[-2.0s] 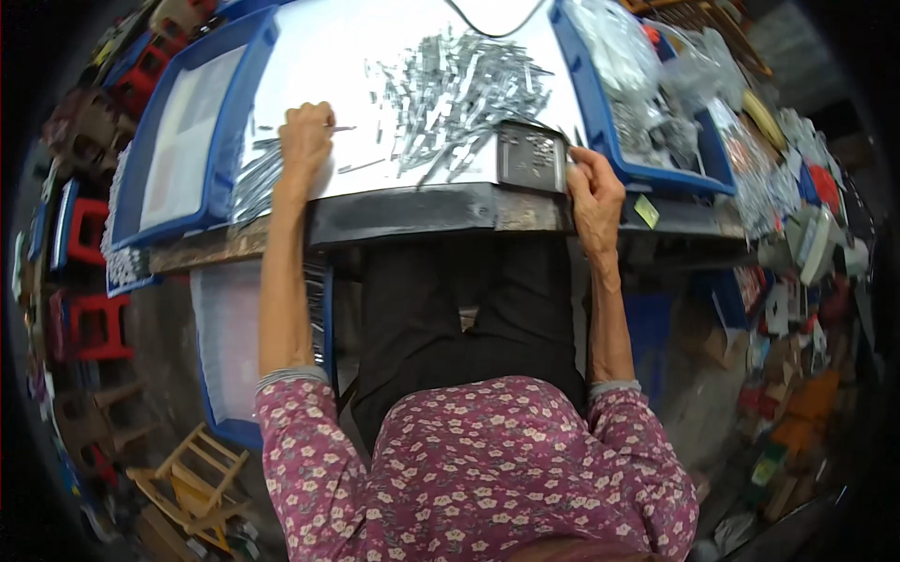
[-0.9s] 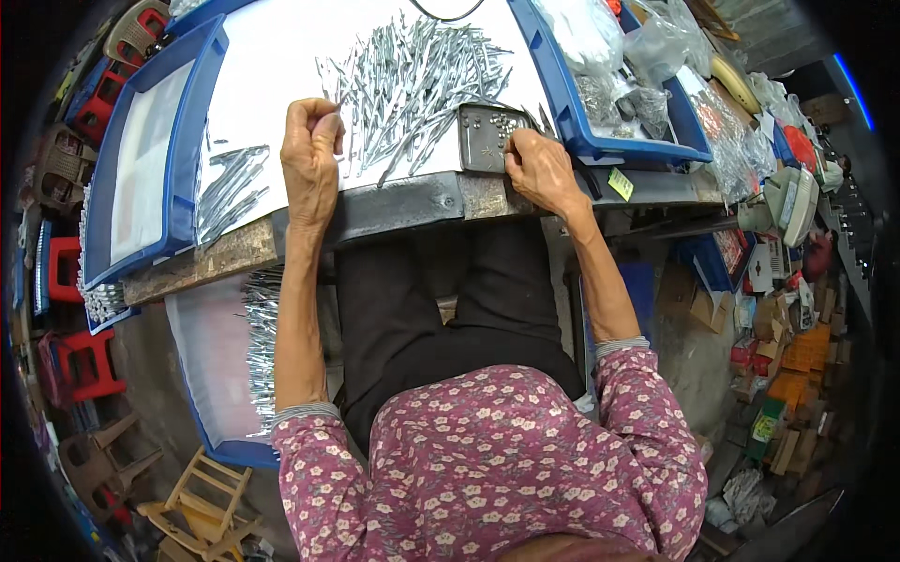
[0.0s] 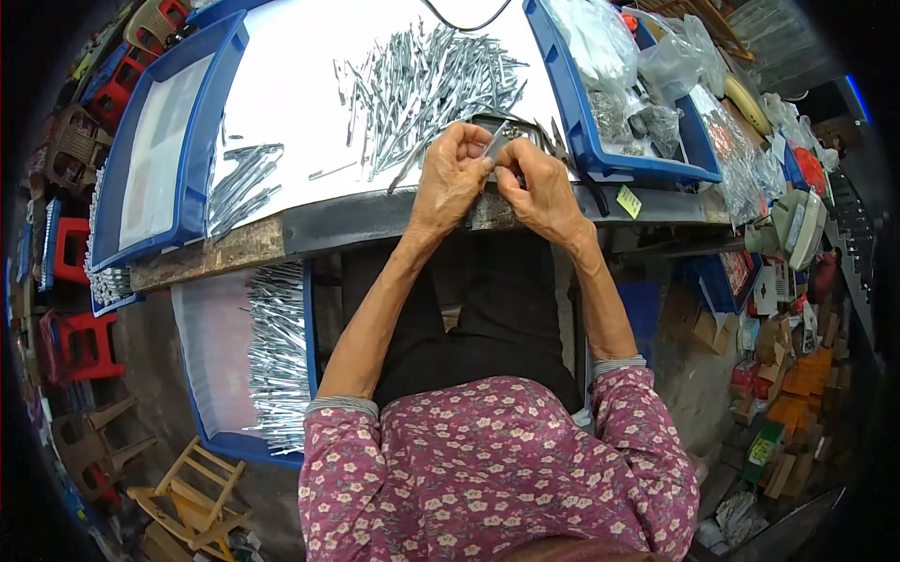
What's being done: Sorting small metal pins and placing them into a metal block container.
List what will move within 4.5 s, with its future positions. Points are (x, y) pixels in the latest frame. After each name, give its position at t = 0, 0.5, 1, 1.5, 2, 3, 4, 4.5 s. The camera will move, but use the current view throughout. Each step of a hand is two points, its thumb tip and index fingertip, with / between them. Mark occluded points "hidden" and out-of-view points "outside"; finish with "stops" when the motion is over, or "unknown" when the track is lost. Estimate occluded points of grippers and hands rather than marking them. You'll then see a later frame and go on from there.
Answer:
slim silver metal pin: (492, 145) (484, 139) (485, 144) (490, 149) (493, 151) (488, 159) (471, 156) (470, 159)
left hand: (493, 160)/(491, 140) (491, 154)/(486, 136) (485, 155)/(484, 141) (487, 159)/(489, 151) (488, 164)/(487, 158) (478, 170)/(479, 170) (472, 169)/(467, 166) (463, 177)/(464, 176)
right hand: (506, 169)/(510, 164) (504, 162)/(507, 160) (507, 163)/(508, 162) (507, 155)/(507, 158) (505, 157)/(508, 164) (503, 162)/(497, 167) (495, 130)/(497, 128) (496, 139)/(506, 135)

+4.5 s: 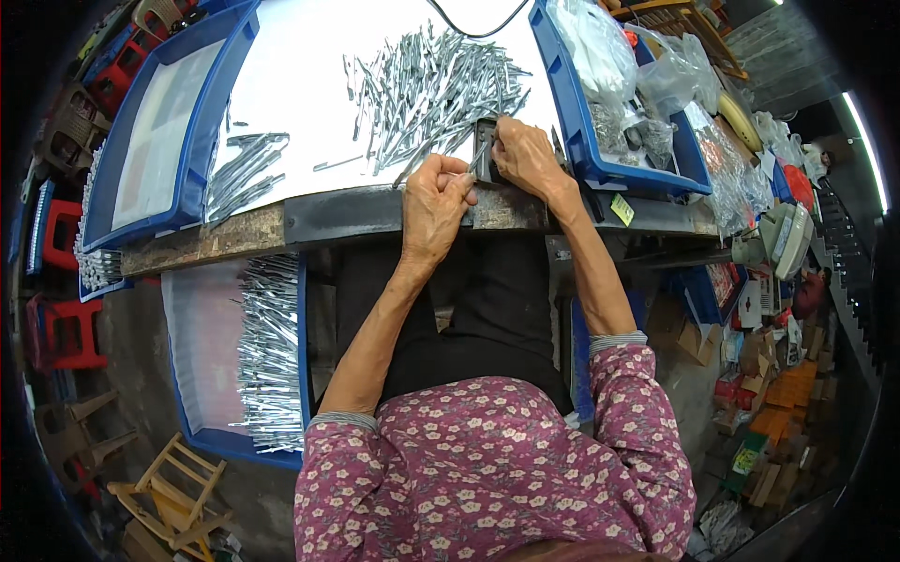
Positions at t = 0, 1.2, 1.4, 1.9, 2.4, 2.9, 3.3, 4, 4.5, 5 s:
slim silver metal pin: (475, 160) (463, 170) (463, 169) (468, 170) (454, 163) (457, 161) (469, 153) (483, 146) (484, 151) (481, 157)
left hand: (468, 177)/(469, 176) (457, 176)/(460, 172) (457, 176)/(460, 171) (458, 177)/(459, 171) (449, 171)/(453, 170) (449, 167)/(455, 166) (458, 162)/(461, 163) (477, 157)/(479, 153) (478, 163)/(480, 157) (472, 163)/(473, 158)
right hand: (499, 144)/(509, 140) (469, 172)/(474, 162) (470, 172)/(475, 162) (476, 173)/(487, 155) (465, 163)/(473, 140) (468, 160)/(473, 144) (478, 152)/(478, 143) (493, 147)/(496, 138) (497, 141)/(488, 140) (488, 146)/(480, 138)

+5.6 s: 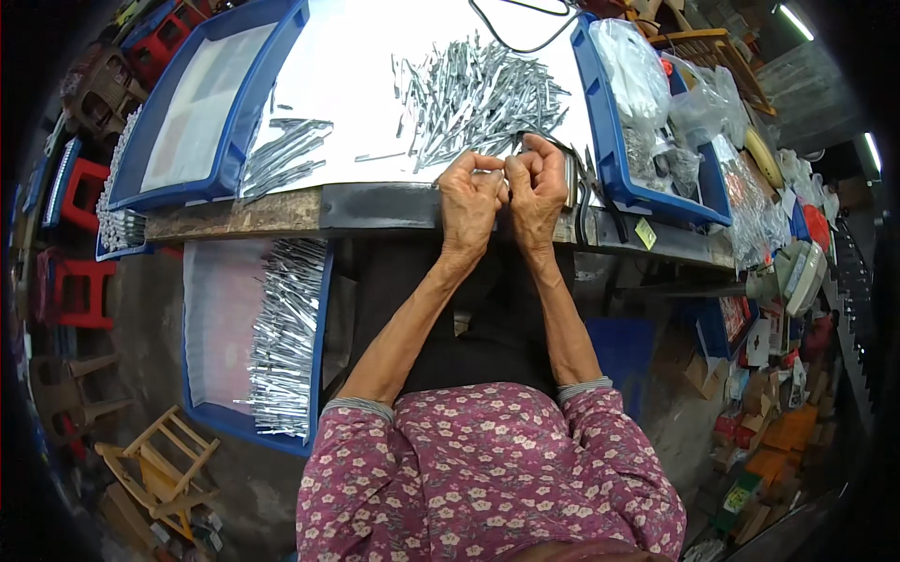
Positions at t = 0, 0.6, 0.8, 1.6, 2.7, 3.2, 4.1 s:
slim silver metal pin: (506, 163) (486, 156) hidden hidden hidden hidden hidden
slim silver metal pin: hidden hidden hidden hidden hidden (352, 136) (432, 166)
left hand: (502, 172)/(501, 167) (473, 158)/(476, 159) (442, 150)/(446, 135) (285, 178)/(284, 166) (338, 149)/(335, 145) (343, 144)/(343, 144) (434, 175)/(433, 168)
right hand: (512, 159)/(525, 141) (509, 149)/(508, 136) (522, 166)/(521, 153) (537, 189)/(537, 172) (547, 196)/(548, 179) (566, 192)/(565, 175) (547, 182)/(546, 175)

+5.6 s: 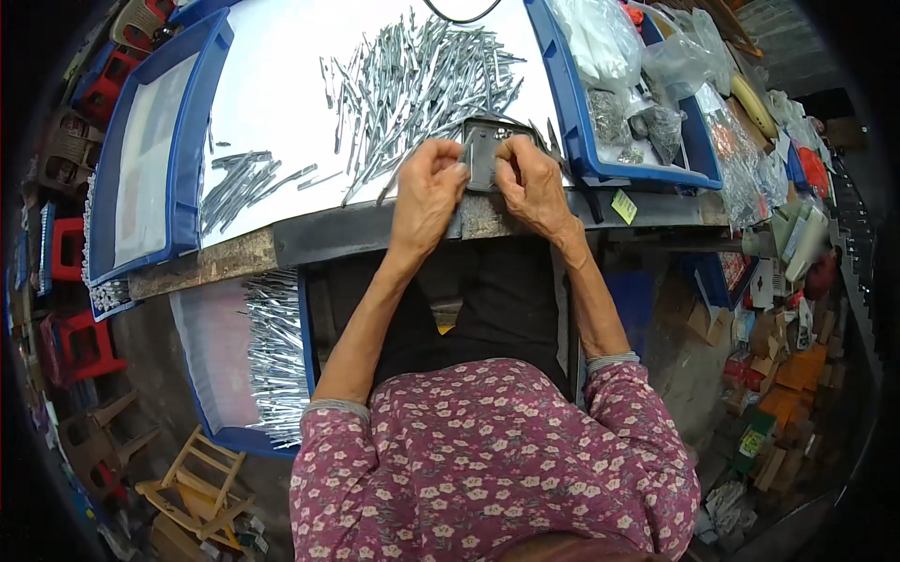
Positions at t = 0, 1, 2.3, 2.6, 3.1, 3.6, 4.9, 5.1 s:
slim silver metal pin: (463, 153) (479, 138) (492, 156) (490, 159) (496, 159) (491, 158) stops
left hand: (461, 167)/(463, 159) (482, 158)/(481, 145) (481, 168)/(484, 164) (480, 169)/(482, 167) (484, 174)/(486, 171) (488, 171)/(486, 167) (481, 176)/(481, 178) (477, 173)/(478, 174)
right hand: (504, 160)/(509, 157) (498, 162)/(497, 159) (501, 163)/(501, 165) (501, 165)/(501, 167) (502, 165)/(500, 171) (500, 165)/(495, 172) stops

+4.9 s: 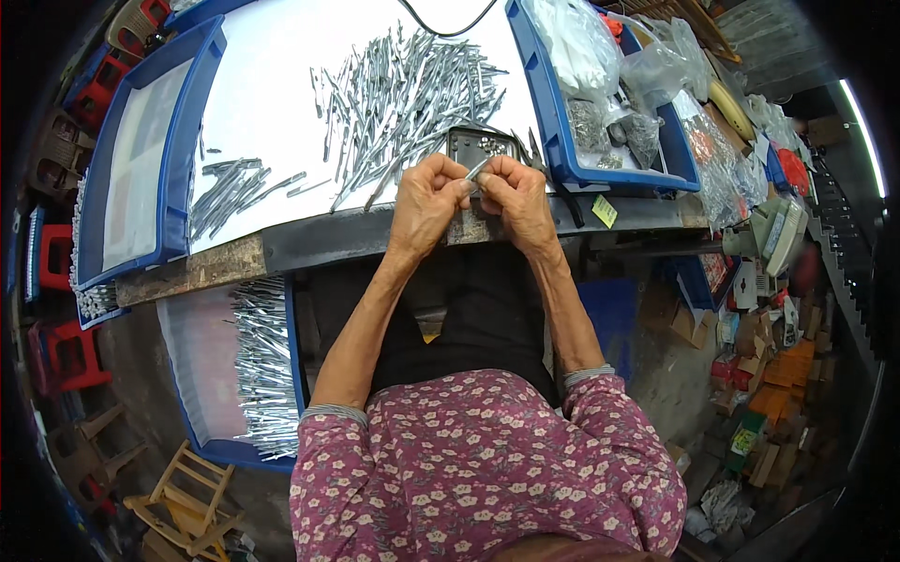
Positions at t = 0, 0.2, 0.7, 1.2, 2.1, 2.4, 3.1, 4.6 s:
slim silver metal pin: (475, 170) (471, 168) (469, 168) (463, 166) (462, 171) (466, 168) (466, 171) (456, 175)
left hand: (466, 183)/(465, 185) (462, 180)/(463, 181) (460, 183)/(460, 183) (456, 178)/(458, 180) (456, 182)/(457, 185) (454, 182)/(455, 184) (454, 185)/(454, 187) (450, 194)/(447, 193)
right hand: (480, 176)/(479, 183) (478, 175)/(477, 183) (473, 174)/(472, 181) (469, 172)/(467, 177) (469, 176)/(468, 183) (469, 175)/(467, 182) (470, 178)/(467, 184) (491, 154)/(495, 152)

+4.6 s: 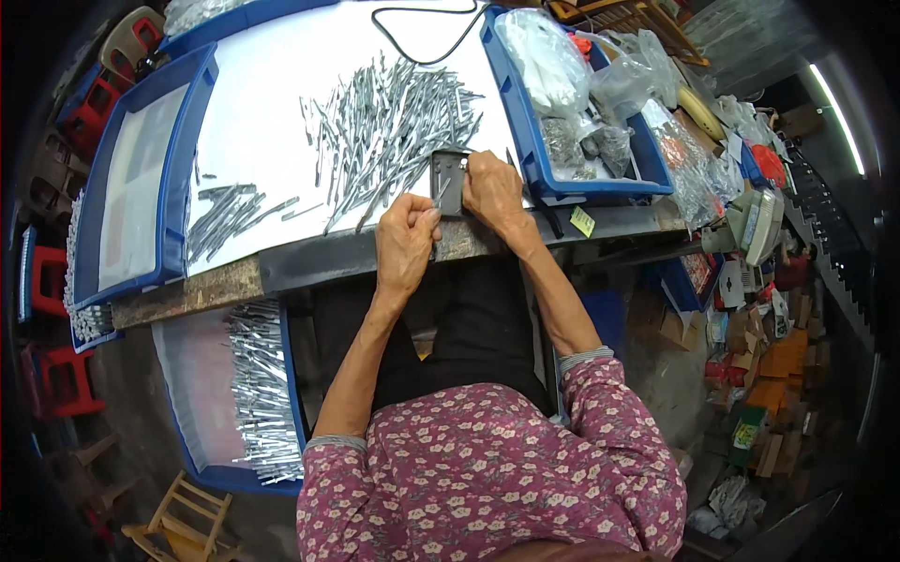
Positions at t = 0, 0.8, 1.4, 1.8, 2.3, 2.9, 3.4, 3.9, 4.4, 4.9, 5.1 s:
right hand: (471, 174)/(475, 173) (448, 202)/(451, 194) (438, 204)/(437, 198) (439, 205)/(436, 199) (441, 205)/(438, 200) (445, 207)/(452, 193) (442, 202)/(452, 188) (447, 186)/(455, 175) (440, 187)/(442, 173) (434, 186)/(446, 166) (437, 188)/(449, 164)

